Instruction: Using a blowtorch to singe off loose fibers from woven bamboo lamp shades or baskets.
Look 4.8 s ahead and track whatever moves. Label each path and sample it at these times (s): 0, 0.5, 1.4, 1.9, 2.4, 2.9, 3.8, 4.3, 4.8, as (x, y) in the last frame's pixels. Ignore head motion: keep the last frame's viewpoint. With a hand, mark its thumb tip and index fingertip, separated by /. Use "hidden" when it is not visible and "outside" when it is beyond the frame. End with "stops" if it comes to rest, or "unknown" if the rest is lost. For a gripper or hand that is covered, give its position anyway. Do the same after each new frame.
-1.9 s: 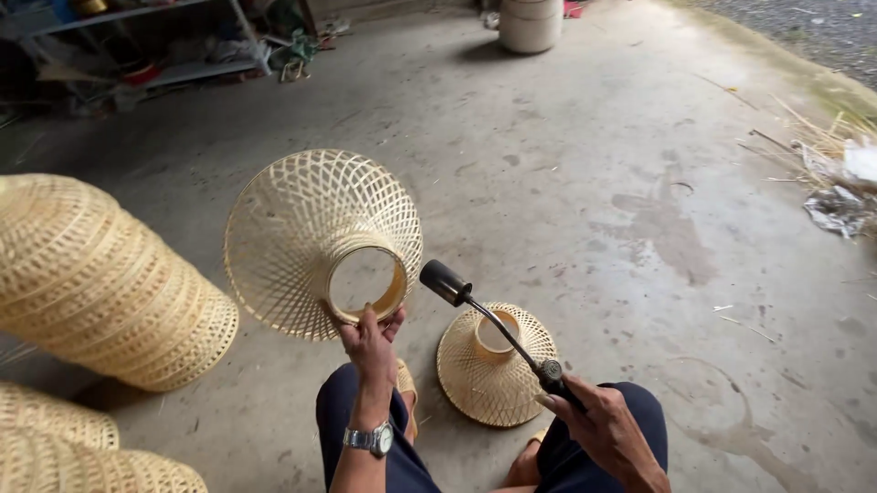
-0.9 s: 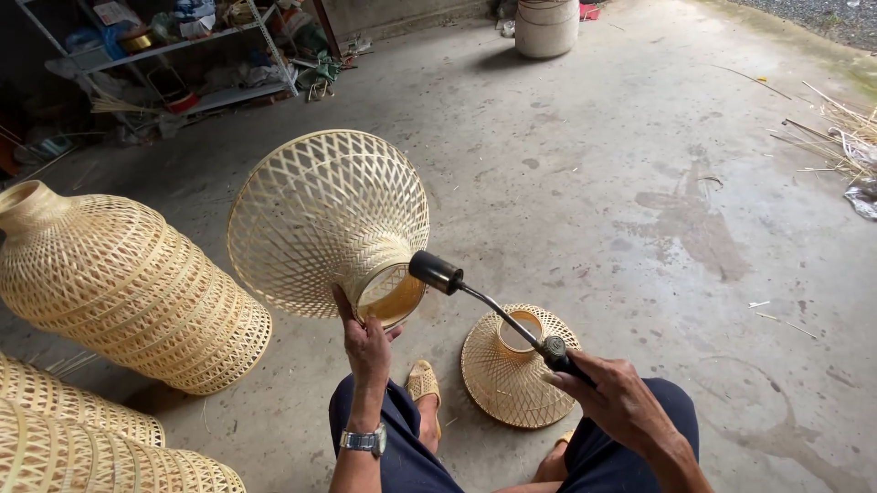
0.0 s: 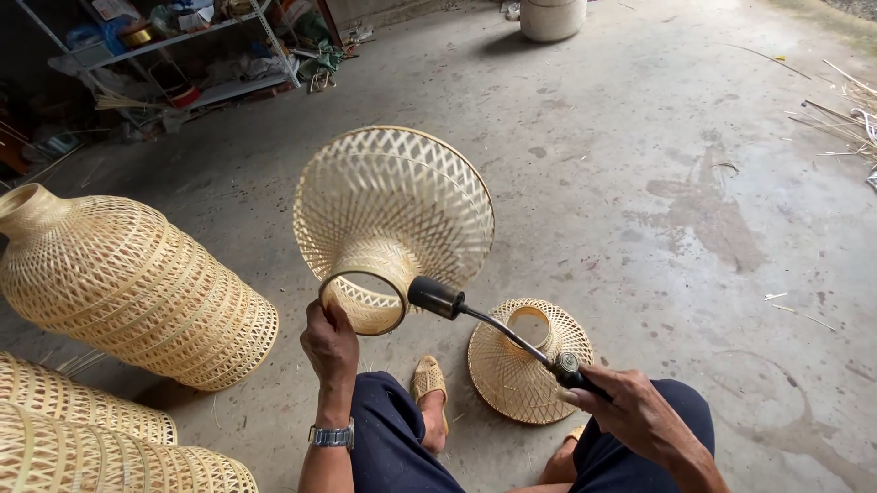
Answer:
woven bamboo lamp shade: (391, 225) (397, 258) (494, 323) (508, 343) (464, 298) (423, 257) (376, 238) (371, 243) (368, 242)
gas blowtorch with green hose: (507, 330) (519, 322) (461, 266) (467, 274) (461, 277) (504, 331) (508, 329) (511, 324) (503, 307)
left hand: (335, 300)/(333, 305) (350, 293)/(340, 284) (455, 329)/(452, 324) (419, 363)/(416, 350) unknown
right hand: (568, 391)/(578, 396) (582, 378)/(587, 375) (496, 337)/(518, 325) (506, 334)/(521, 332) (500, 342)/(517, 334) (548, 404)/(554, 388) (565, 393)/(572, 392) (580, 380)/(586, 374) (569, 351)/(577, 342)

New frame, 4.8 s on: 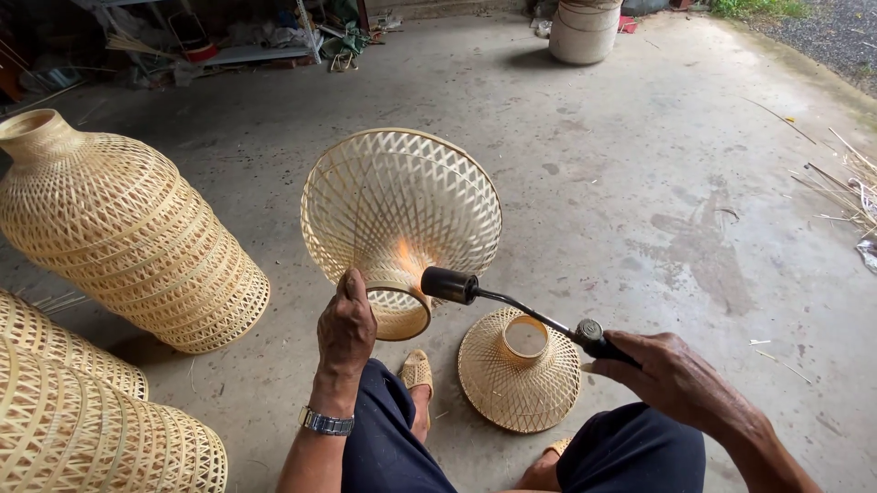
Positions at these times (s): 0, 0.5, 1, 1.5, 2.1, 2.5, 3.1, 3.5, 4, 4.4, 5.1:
woven bamboo lamp shade: (400, 226) (405, 237) (405, 236) (400, 232) (400, 236) (391, 227) (487, 316) (500, 319) (486, 337) (483, 345) (398, 246)
gas blowtorch with green hose: (529, 311) (569, 286) (578, 320) (578, 330) (576, 314) (525, 318) (609, 220) (593, 234) (577, 233) (571, 235) (558, 334)
left hand: (357, 292)/(352, 271) (354, 299)/(347, 277) (329, 299)/(329, 292) (318, 301)/(323, 303) (319, 305)/(323, 303) (313, 299)/(311, 284) (378, 342)/(387, 326) (405, 352)/(386, 333) (397, 376)/(421, 379) (411, 391)/(432, 400) (337, 299)/(352, 287)
right hand: (593, 362)/(599, 356) (613, 355)/(626, 352) (626, 390)/(631, 386) (628, 395)/(630, 389) (620, 383)/(622, 383) (585, 390)/(587, 387) (603, 288)/(605, 297) (589, 295)/(589, 305) (575, 303)/(577, 306) (571, 307)/(576, 314) (603, 400)/(610, 401)

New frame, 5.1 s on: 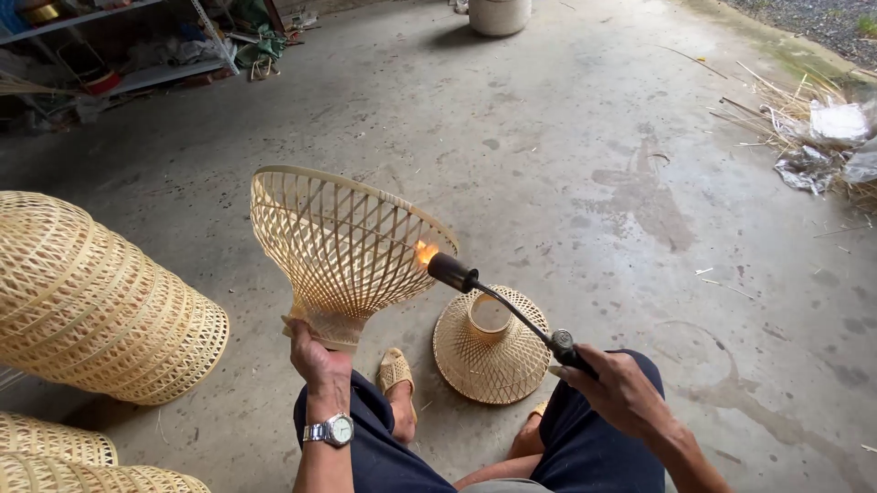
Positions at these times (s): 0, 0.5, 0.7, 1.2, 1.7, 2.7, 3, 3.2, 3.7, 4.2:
woven bamboo lamp shade: (343, 253) (331, 253) (337, 247) (332, 255) (329, 256) (327, 264) (322, 266) (323, 262) stops
gas blowtorch with green hose: (514, 311) (491, 319) (501, 303) (486, 326) (477, 329) (470, 304) (478, 297) (484, 300) (477, 322) (485, 295)
left hand: (287, 322)/(303, 304) (268, 325)/(276, 307) (273, 320)/(279, 303) (274, 320)/(277, 306) (263, 329)/(272, 314) (282, 324)/(280, 315) (286, 327)/(278, 318) (269, 325)/(268, 316) stops
right hand: (564, 366)/(572, 365) (539, 376)/(547, 376) (538, 378)/(545, 375) (529, 383)/(541, 382) (524, 384)/(535, 383) (511, 364)/(521, 359) (517, 361)/(531, 359) (524, 362)/(537, 362) (526, 370)/(539, 371) (526, 357)/(536, 354)

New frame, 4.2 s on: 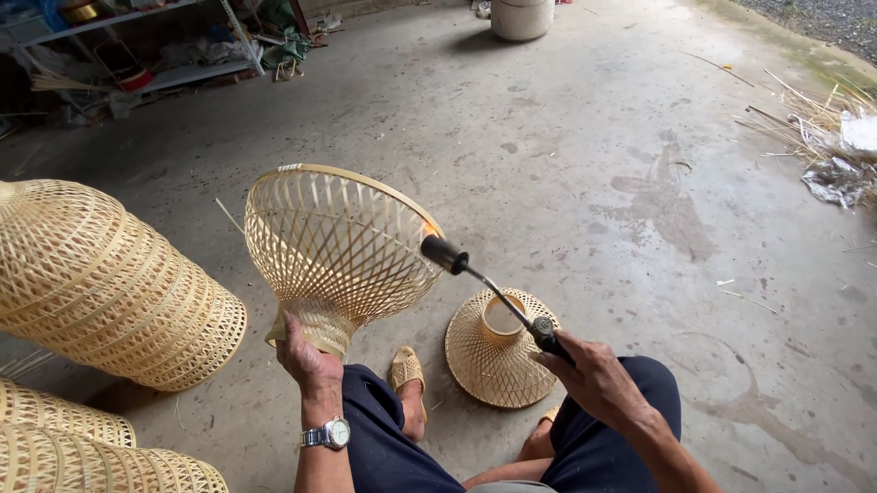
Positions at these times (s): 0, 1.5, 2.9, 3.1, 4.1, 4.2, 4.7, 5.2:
woven bamboo lamp shade: (340, 252) (348, 231) (342, 244) (349, 246) (354, 250) (354, 252) (348, 253) (330, 233)
gas blowtorch with green hose: (499, 293) (465, 329) (492, 318) (490, 307) (489, 321) (484, 314) (508, 311) (520, 290)
left hand: (283, 313)/(284, 303) (296, 299)/(297, 282) (321, 303)/(309, 287) (308, 302)/(303, 290) (319, 305)/(310, 290) (327, 304)/(317, 289) (319, 306)/(310, 292) (327, 303)/(326, 297)
right hand: (539, 357)/(550, 354) (517, 381)/(530, 377) (534, 374)/(545, 378) (528, 375)/(541, 376) (536, 374)/(545, 375) (526, 378)/(537, 378) (552, 364)/(560, 369) (554, 360)/(558, 365)

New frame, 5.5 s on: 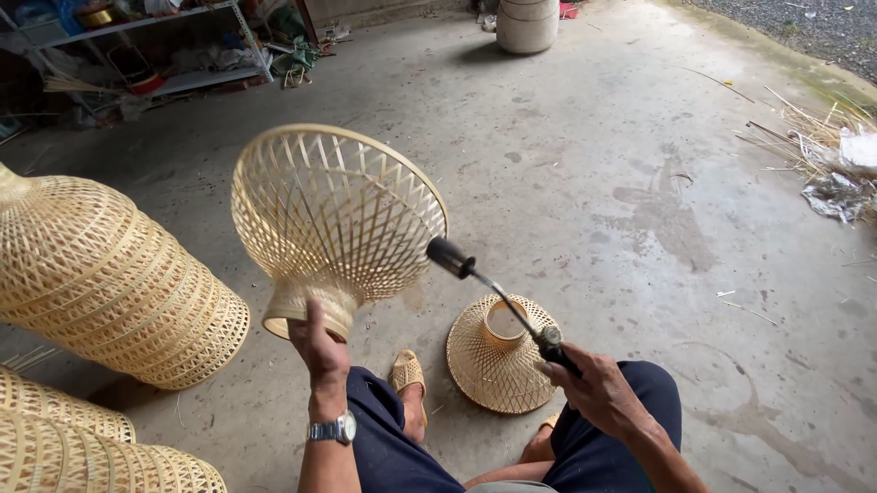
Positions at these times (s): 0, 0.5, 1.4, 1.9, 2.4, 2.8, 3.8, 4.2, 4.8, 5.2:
woven bamboo lamp shade: (336, 223) (339, 241) (338, 231) (340, 233) (340, 230) (345, 233) (361, 241) (365, 246) (367, 242) (376, 248)
gas blowtorch with green hose: (504, 297) (499, 300) (493, 293) (515, 269) (505, 260) (502, 261) (515, 230) (526, 215) (508, 226) (487, 241)
left hand: (320, 297)/(314, 285) (341, 301)/(338, 292) (362, 308)/(364, 307) (357, 319)/(356, 326) (358, 318)/(356, 326) (353, 328)/(355, 330) (349, 340)/(361, 326) (349, 346)/(365, 327) (358, 329)/(372, 305) (366, 329)/(374, 313)
right hand: (542, 370)/(548, 378) (538, 360)/(548, 366) (542, 346)/(550, 351) (559, 324)/(563, 335) (545, 319)/(551, 326) (549, 305)/(558, 316) (559, 281)/(570, 283) (565, 256)/(580, 265) (555, 261)/(563, 261) (540, 266)/(553, 270)

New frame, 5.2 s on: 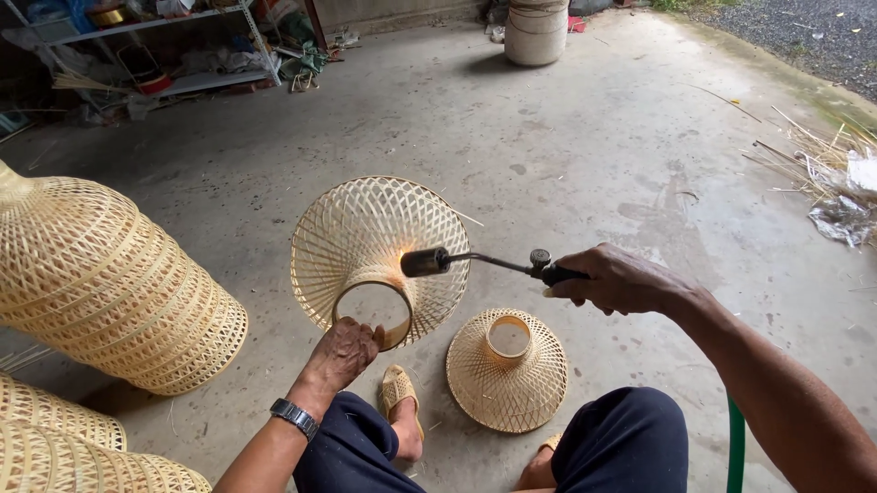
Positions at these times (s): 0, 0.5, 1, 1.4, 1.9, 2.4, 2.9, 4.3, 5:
woven bamboo lamp shade: (380, 262) (396, 273) (407, 282) (403, 292) (403, 275) (384, 258) (339, 278) (409, 326) (408, 363)
gas blowtorch with green hose: (495, 260) (487, 251) (499, 214) (491, 254) (494, 281) (477, 329) (511, 333) (579, 288) (574, 266)
left hand: (368, 344)/(376, 327) (379, 351)/(385, 337) (394, 358)/(392, 353) (392, 351)/(389, 354) (388, 327)/(388, 323) (317, 322)/(339, 306) (323, 339)/(341, 323) (311, 327)/(326, 340) (312, 340)/(326, 351)
right hand: (549, 288)/(562, 291) (540, 274)/(553, 276) (534, 243)/(557, 247) (540, 285)/(555, 284) (543, 318)/(550, 313) (530, 366)/(534, 358) (572, 364)/(587, 379) (643, 328)/(652, 327) (627, 312)/(637, 314)

